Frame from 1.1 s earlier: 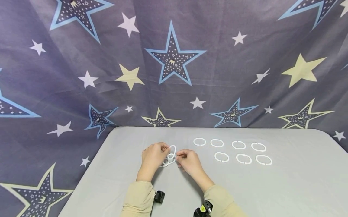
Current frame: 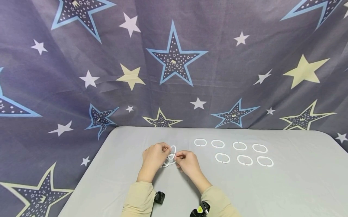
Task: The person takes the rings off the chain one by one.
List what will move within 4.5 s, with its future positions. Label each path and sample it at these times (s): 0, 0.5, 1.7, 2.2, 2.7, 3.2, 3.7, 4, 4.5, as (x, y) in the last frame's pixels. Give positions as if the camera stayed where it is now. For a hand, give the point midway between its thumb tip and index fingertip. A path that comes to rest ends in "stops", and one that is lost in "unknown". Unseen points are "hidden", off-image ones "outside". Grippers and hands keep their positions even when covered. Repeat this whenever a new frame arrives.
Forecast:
white plastic oval ring: (172, 152) (172, 152) (165, 152) stops
left hand: (167, 148) (167, 148) (162, 147) stops

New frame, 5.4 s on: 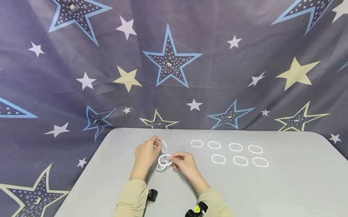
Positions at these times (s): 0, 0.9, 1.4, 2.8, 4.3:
white plastic oval ring: (162, 146) (171, 141) (173, 143) (179, 144) (178, 144)
left hand: (158, 142) (165, 137) (169, 138) (174, 141) (161, 160)

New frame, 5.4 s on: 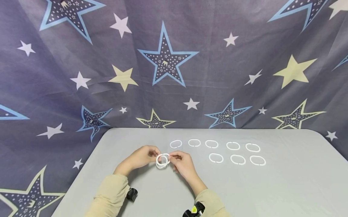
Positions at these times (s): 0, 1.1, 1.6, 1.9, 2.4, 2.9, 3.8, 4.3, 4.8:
white plastic oval ring: (162, 163) (157, 160) (156, 157) (157, 156) (157, 154) (158, 154) (156, 152) stops
left hand: (157, 158) (152, 156) (150, 154) (150, 153) (151, 152) (152, 151) (150, 149) (148, 148) (147, 148)

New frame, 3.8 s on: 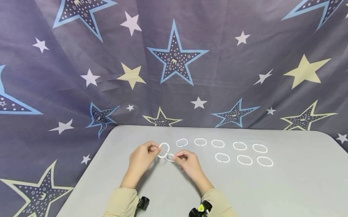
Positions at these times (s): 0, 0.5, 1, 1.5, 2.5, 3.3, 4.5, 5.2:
white plastic oval ring: (171, 157) (171, 161) (173, 160) (178, 158) (190, 156) (200, 154) stops
right hand: (170, 157) (171, 154) (172, 153) (176, 152) (191, 152) (201, 151) stops

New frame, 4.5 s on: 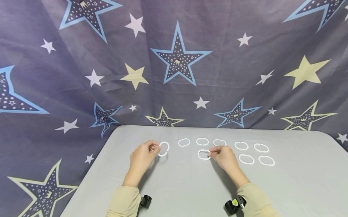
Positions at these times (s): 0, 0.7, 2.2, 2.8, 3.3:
white plastic oval ring: (164, 149) (167, 152) (177, 153) (184, 153) (186, 152)
left hand: (157, 145) (161, 148) (173, 149) (179, 149) (181, 148)
right hand: (205, 152) (206, 152) (213, 157) (217, 161) (221, 163)

